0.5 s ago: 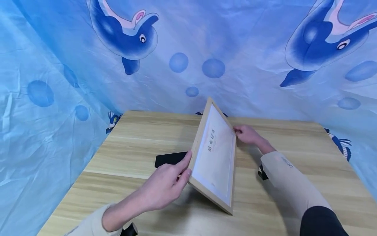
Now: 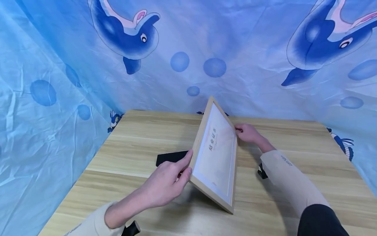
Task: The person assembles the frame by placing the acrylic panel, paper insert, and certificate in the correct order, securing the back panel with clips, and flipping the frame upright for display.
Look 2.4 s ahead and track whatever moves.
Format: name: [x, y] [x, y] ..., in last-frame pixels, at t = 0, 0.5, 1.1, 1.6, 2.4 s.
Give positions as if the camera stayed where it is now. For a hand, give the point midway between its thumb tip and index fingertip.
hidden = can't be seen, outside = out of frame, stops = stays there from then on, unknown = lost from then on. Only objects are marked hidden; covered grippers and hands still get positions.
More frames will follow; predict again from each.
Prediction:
left hand: [190, 160] [187, 153] [182, 140] [179, 130] unknown
right hand: [233, 130] [242, 134] [254, 141] [261, 152] unknown

